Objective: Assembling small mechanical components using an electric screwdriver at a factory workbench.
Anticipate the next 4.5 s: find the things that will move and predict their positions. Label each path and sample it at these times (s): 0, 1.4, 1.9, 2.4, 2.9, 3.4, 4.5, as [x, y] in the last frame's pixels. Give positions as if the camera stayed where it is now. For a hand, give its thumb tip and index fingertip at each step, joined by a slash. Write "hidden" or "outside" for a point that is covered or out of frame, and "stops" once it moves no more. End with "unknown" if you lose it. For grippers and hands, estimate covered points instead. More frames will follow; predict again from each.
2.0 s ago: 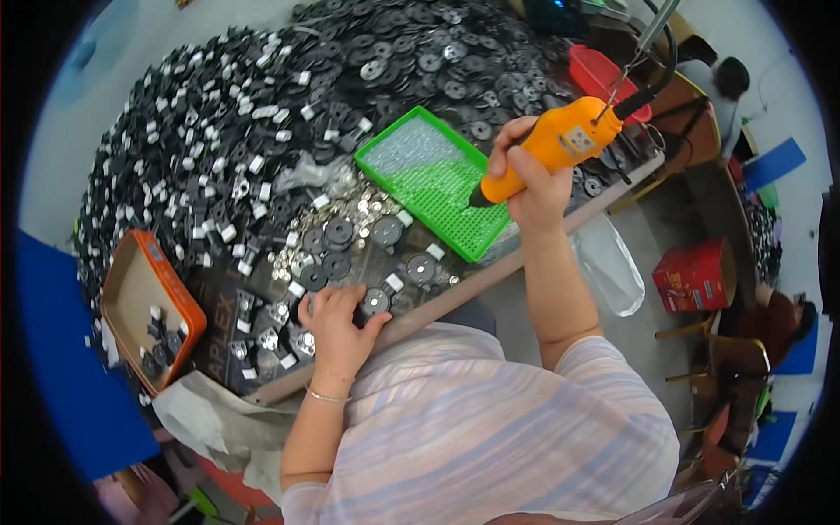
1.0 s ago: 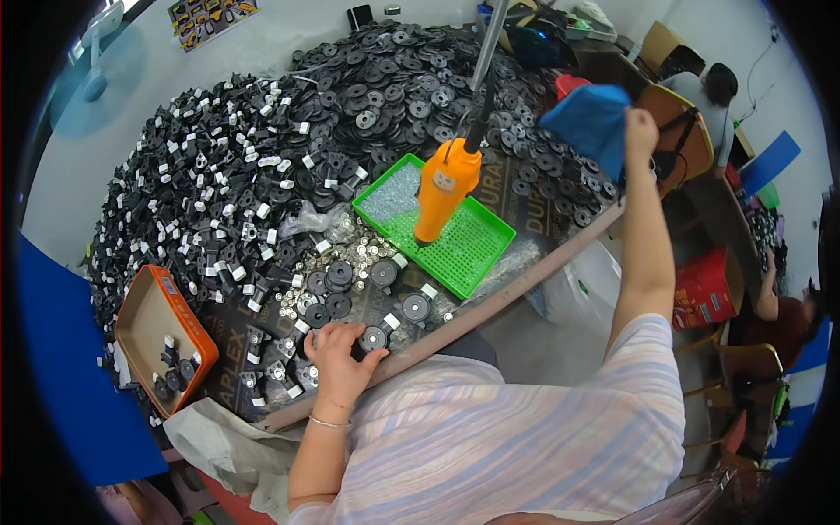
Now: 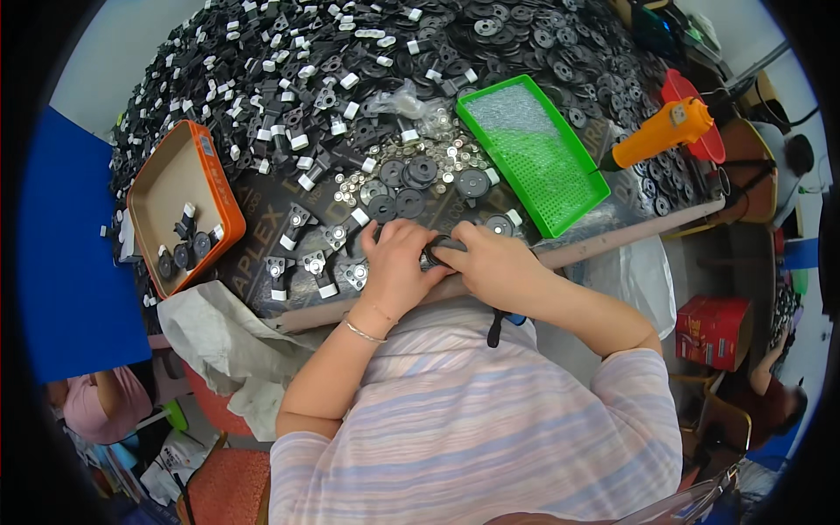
orange electric screwdriver: [660, 134] [660, 134] [691, 131] [681, 139] [675, 145] [695, 151] [638, 165]
blue and black cloth: [449, 249] [673, 217] [667, 186] stops
black disc and bracket assembly: [433, 257] [431, 249] [431, 252] [434, 254] [448, 253] [455, 254] [462, 251]
left hand: [446, 270]/[434, 239] [438, 270]/[420, 237] [435, 273]/[420, 240] [439, 276]/[422, 237] [449, 276]/[438, 238] [459, 273]/[445, 237] [464, 272]/[453, 237]
right hand: [464, 272]/[443, 252] [678, 164]/[685, 156] [625, 167]/[624, 97] [595, 132]/[610, 112] [594, 141]/[613, 127] [624, 157]/[636, 136] [569, 186]/[570, 146]

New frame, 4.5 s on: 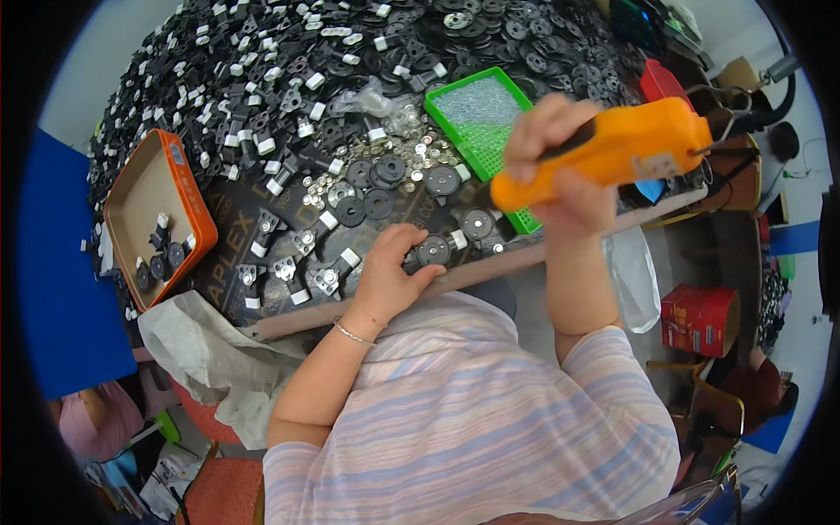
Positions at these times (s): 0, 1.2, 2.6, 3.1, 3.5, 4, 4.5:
orange electric screwdriver: [601, 155] [592, 135] [533, 224] [643, 185] [633, 190] [636, 195] [632, 201]
black disc and bracket assembly: [434, 251] [433, 253] [432, 250] [445, 232] stops
black bracket with white tip: [310, 238] [310, 238] [310, 238] [319, 232] [326, 228] [407, 251] [399, 256]
left hand: [438, 273]/[425, 237] [439, 275]/[423, 238] [439, 273]/[428, 236] [369, 246]/[343, 210] [330, 242]/[322, 226] [408, 256]/[402, 227] [381, 220]/[378, 192]
right hand: [539, 182]/[539, 138] [555, 121]/[568, 105] [459, 277]/[456, 236] [637, 190]/[631, 149] [624, 198]/[618, 154] [626, 205]/[620, 163] [617, 206]/[617, 164]

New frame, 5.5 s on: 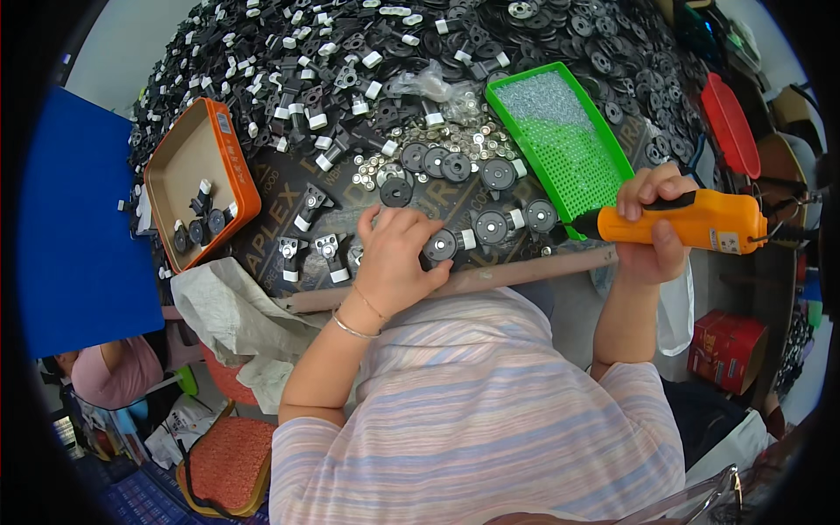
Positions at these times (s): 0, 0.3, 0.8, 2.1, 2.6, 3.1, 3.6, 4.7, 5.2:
orange electric screwdriver: [677, 222] [682, 223] [684, 222] [677, 173] [629, 223] [567, 220] [692, 183] [684, 177] [696, 187]
black bracket with white tip: [455, 241] [458, 241] [456, 242] [469, 243] [481, 236] stops
black plastic disc: [440, 244] [442, 245] [438, 245] [461, 245] stops
left hand: [442, 266]/[439, 227] [449, 267]/[437, 227] [436, 268]/[437, 226] [455, 272]/[451, 229] [467, 265]/[461, 223] stops
right hand: [660, 236]/[665, 187] [666, 233]/[670, 188] [670, 234]/[672, 187] [641, 153]/[659, 142] [569, 242]/[575, 192] [485, 244]/[492, 216] [652, 183]/[666, 148] [654, 157]/[675, 144] [673, 170]/[688, 154]

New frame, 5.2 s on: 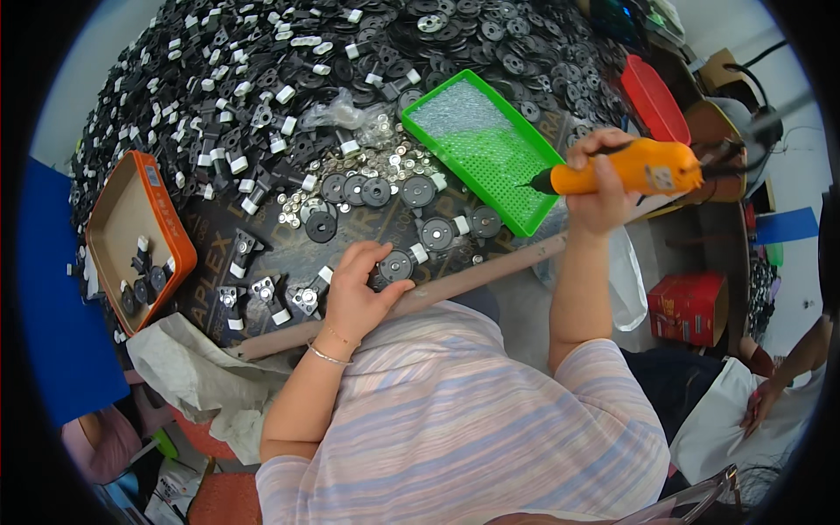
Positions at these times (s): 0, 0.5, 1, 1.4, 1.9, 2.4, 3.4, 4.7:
orange electric screwdriver: [621, 171] [466, 223] [458, 213] [608, 155] [591, 145] [597, 185] [536, 218] [629, 197]
black bracket with white tip: [412, 257] [412, 257] [412, 257] [412, 256] [411, 257] [416, 256] [418, 248] [422, 215]
black plastic disc: [396, 266] [400, 263] [400, 263] [395, 264] [393, 265] [400, 265] [403, 258] [409, 226]
left hand: [409, 286]/[387, 248] [411, 282]/[395, 245] [412, 284]/[395, 249] [411, 285]/[389, 249] [412, 286]/[388, 250] [413, 286]/[393, 248] [415, 278]/[395, 240] [333, 236]/[313, 209]
right hand: [594, 159]/[608, 140] [385, 267]/[391, 233] [397, 265]/[392, 218] [573, 141]/[594, 124] [556, 134]/[579, 116] [581, 190]/[587, 149] [523, 273]/[502, 198] [627, 202]/[626, 164]

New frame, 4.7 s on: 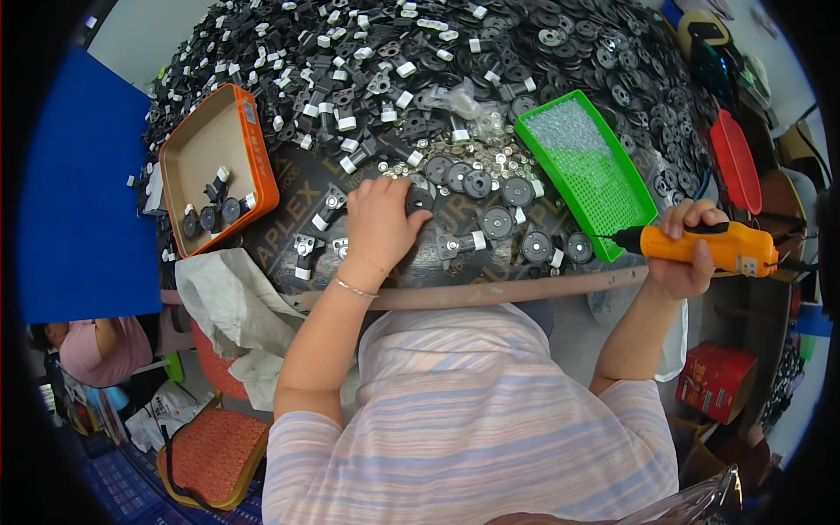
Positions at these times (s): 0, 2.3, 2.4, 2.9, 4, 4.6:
orange electric screwdriver: [703, 245] [703, 235] [691, 213] [685, 198] [612, 245] [670, 232]
black bracket with white tip: [455, 244] [477, 254] [488, 258] [497, 255] hidden [504, 253]
black plastic disc: [417, 199] [459, 258] [471, 261] [480, 259] [488, 258] [488, 259]
left hand: [422, 215]/[409, 184] [459, 283]/[465, 237] [469, 287]/[477, 242] [480, 283]/[487, 239] [488, 279]/[491, 238] [487, 279]/[492, 240]
right hand: [700, 250]/[706, 215] [685, 225]/[706, 205] [660, 194]/[685, 184] [655, 177]/[675, 169] [543, 259]/[556, 226] [628, 257]/[634, 207]

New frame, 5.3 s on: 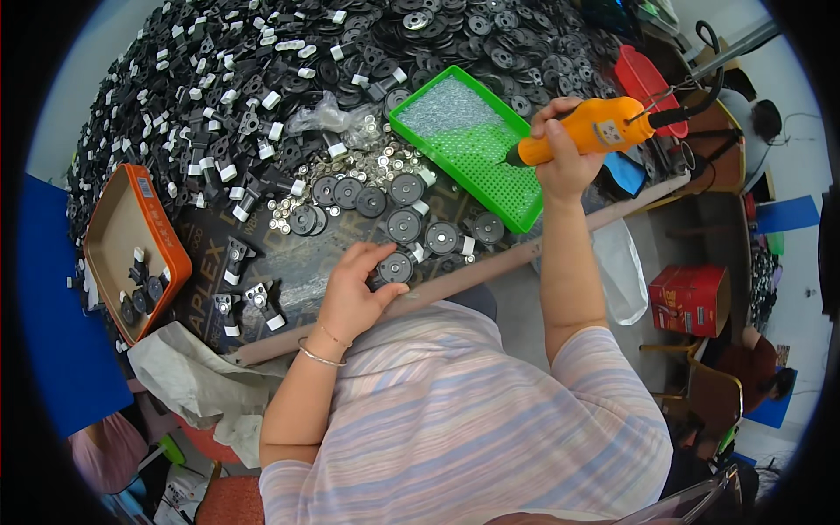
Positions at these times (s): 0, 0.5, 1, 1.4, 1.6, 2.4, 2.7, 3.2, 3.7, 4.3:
orange electric screwdriver: [584, 133] [602, 144] [467, 241] [457, 227] [579, 164] [581, 127] [585, 124] [486, 245] [454, 251] [607, 186]
black bracket with white tip: [411, 257] [410, 258] [410, 258] [410, 257] [410, 257] [412, 255] [410, 257] hidden hidden [410, 239]
left hand: [402, 291]/[393, 248] [403, 290]/[394, 247] [407, 285]/[399, 245] [407, 288]/[399, 253] [406, 288]/[397, 246] [404, 289]/[394, 246] [403, 290]/[394, 247] [408, 287]/[398, 245] [408, 285]/[399, 244] [305, 319]/[277, 262]
right hand: [546, 122]/[563, 104] [573, 134]/[587, 113] [389, 286]/[390, 247] [394, 282]/[391, 241] [541, 174]/[547, 133] [548, 116]/[564, 100] [552, 113]/[569, 98] [427, 296]/[426, 249] [407, 309]/[401, 264] [617, 197]/[605, 153]

